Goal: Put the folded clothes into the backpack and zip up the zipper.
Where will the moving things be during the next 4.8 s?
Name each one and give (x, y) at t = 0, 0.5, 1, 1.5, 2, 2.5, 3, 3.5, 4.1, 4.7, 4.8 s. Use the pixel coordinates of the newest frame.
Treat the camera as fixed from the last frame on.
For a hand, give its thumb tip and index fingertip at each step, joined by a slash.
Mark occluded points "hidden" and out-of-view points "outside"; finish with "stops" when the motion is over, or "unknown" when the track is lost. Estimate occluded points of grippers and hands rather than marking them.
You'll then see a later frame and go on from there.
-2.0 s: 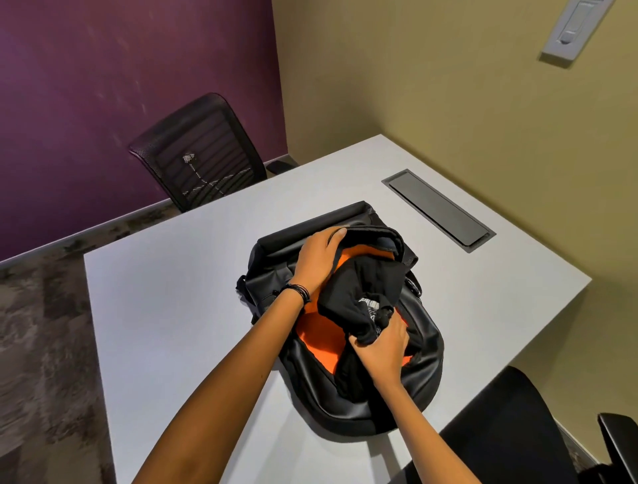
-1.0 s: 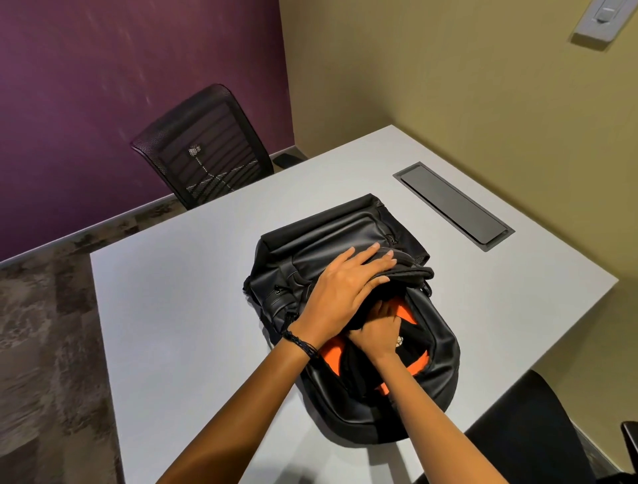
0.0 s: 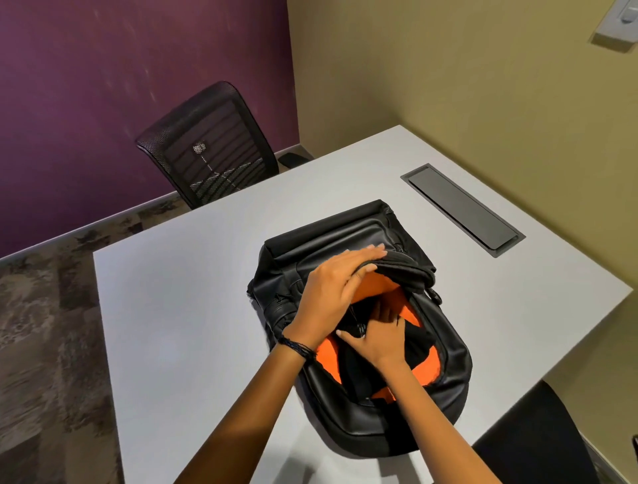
folded black printed T-shirt: (374, 344) (375, 343) (376, 340) (382, 339) (384, 349) (388, 354) (396, 389) stops
black backpack with orange lining: (359, 321) (360, 323) (362, 318) (361, 322) (361, 329) (361, 330) (359, 330) (359, 335) (362, 340) (368, 339) (362, 330)
left hand: (370, 262)/(382, 247) (367, 242)/(377, 236) (373, 257)/(385, 246) (365, 240)/(375, 234) (370, 265)/(383, 252) (391, 298)/(405, 287) (386, 296)/(402, 283) (387, 305)/(405, 291) (402, 344)/(418, 328) (398, 332)/(418, 321) (396, 330)/(417, 320)
right hand: (337, 334)/(374, 319) (394, 349)/(364, 316) (398, 317)/(395, 303) (365, 345)/(356, 335) (344, 353)/(350, 325) (345, 369)/(347, 348) (378, 394)/(386, 399) (391, 442)/(386, 435) (389, 427)/(389, 439) (464, 361)/(459, 358) (452, 356)/(453, 353)

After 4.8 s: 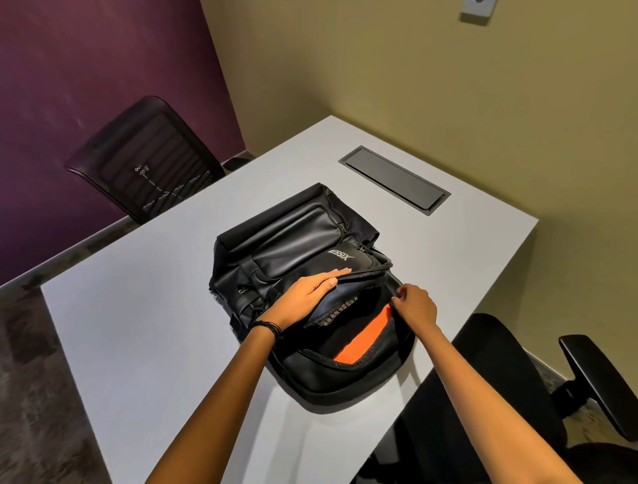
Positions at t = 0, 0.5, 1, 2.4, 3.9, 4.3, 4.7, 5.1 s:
left hand: (335, 279)/(351, 267) (338, 289)/(351, 278) (344, 304)/(357, 293) (250, 358)/(249, 347) (261, 331)/(241, 311) (247, 328)/(241, 311) (246, 328)/(241, 311) (249, 329)/(247, 304)
right hand: (396, 299)/(397, 297) (399, 303)/(399, 299) (411, 297)/(408, 292) (311, 372)/(289, 350) (280, 341)/(269, 337) (273, 346)/(263, 345) (293, 357)/(275, 348) (285, 350)/(273, 346)

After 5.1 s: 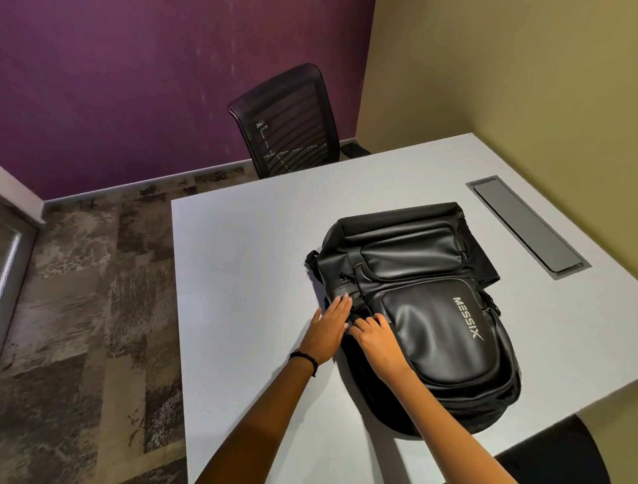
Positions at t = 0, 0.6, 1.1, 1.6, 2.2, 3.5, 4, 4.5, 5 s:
left hand: (342, 319)/(347, 294) (343, 320)/(347, 297) (342, 324)/(347, 300) (361, 336)/(355, 341) (388, 357)/(377, 382) (379, 366)/(372, 383) (443, 414)/(463, 394) (434, 405)/(462, 392) (432, 398)/(462, 394)
right hand: (367, 355)/(358, 346) (362, 357)/(358, 355) (382, 382)/(378, 381) (402, 385)/(396, 383) (390, 397)/(398, 400) (472, 438)/(471, 457) (448, 424)/(449, 419) (450, 419)/(448, 424) (491, 419)/(493, 438)

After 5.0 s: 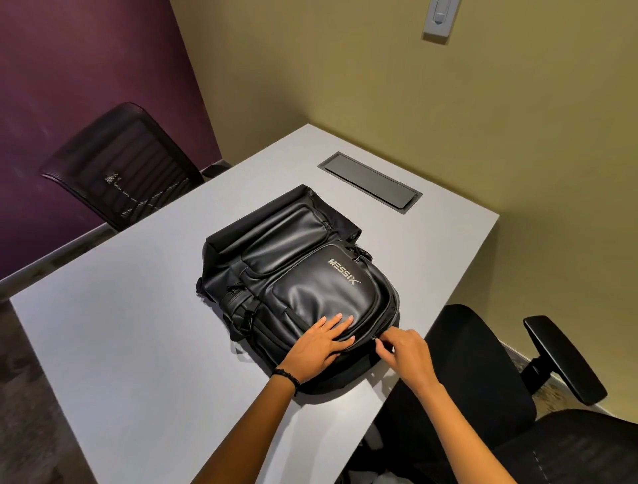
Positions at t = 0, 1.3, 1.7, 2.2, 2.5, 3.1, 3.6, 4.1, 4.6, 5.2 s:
black backpack with orange lining: (298, 285) (300, 283) (300, 281) (300, 281) (301, 283) (301, 285) (301, 282) (298, 293) (301, 298) (345, 285)
left hand: (336, 347)/(356, 331) (362, 340)/(371, 315) (367, 339)/(373, 312) (382, 321)/(376, 300) (383, 326)/(380, 307) (376, 326)/(371, 324) (336, 320)/(344, 300) (251, 333)/(231, 330) (250, 336)/(252, 330) (289, 297)/(290, 292)
right hand: (379, 337)/(386, 351) (400, 308)/(400, 310) (398, 285)/(395, 290) (396, 283)/(393, 285) (388, 273)/(385, 275) (360, 256)/(357, 259) (372, 270)/(374, 262) (368, 289)/(373, 299) (373, 307)/(374, 318) (412, 314)/(405, 315)

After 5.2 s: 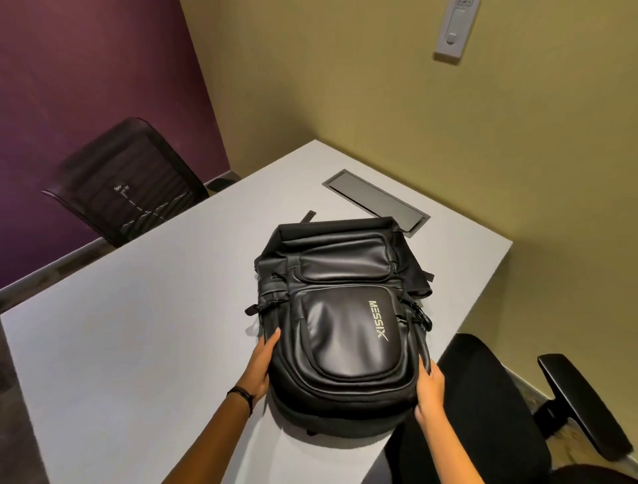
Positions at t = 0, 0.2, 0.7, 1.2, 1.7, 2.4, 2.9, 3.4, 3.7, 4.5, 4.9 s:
black backpack with orange lining: (343, 319) (368, 311) (387, 309) (387, 306) (407, 259) (430, 192) (455, 164) (452, 164) (451, 167) stops
left hand: (282, 330)/(285, 324) (309, 308)/(313, 305) (322, 300)/(326, 303) (312, 322)/(333, 322) (336, 228)/(354, 232) (398, 228)/(375, 220) (448, 174)/(430, 159) (427, 206)/(425, 180) (418, 204)/(425, 181) (381, 250)/(379, 233) (329, 314)/(327, 297)
right hand: (415, 355)/(408, 356) (438, 357)/(432, 353) (446, 362)/(439, 369) (444, 357)/(442, 351) (460, 308)/(454, 301) (503, 205)/(488, 205) (511, 186)/(519, 176) (448, 206)/(453, 178) (450, 216)/(455, 180) (415, 272)/(425, 250) (395, 324)/(394, 301)

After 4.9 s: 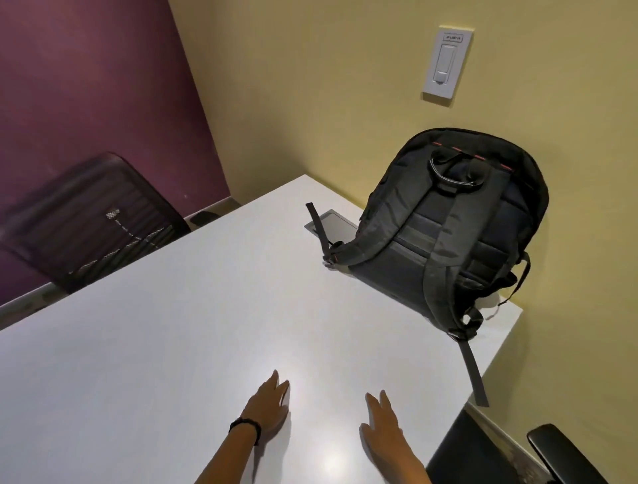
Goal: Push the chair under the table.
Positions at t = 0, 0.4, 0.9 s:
left hand: (285, 400)/(288, 374) outside/(258, 456) outside
right hand: (364, 423)/(367, 388) outside/(347, 472) outside

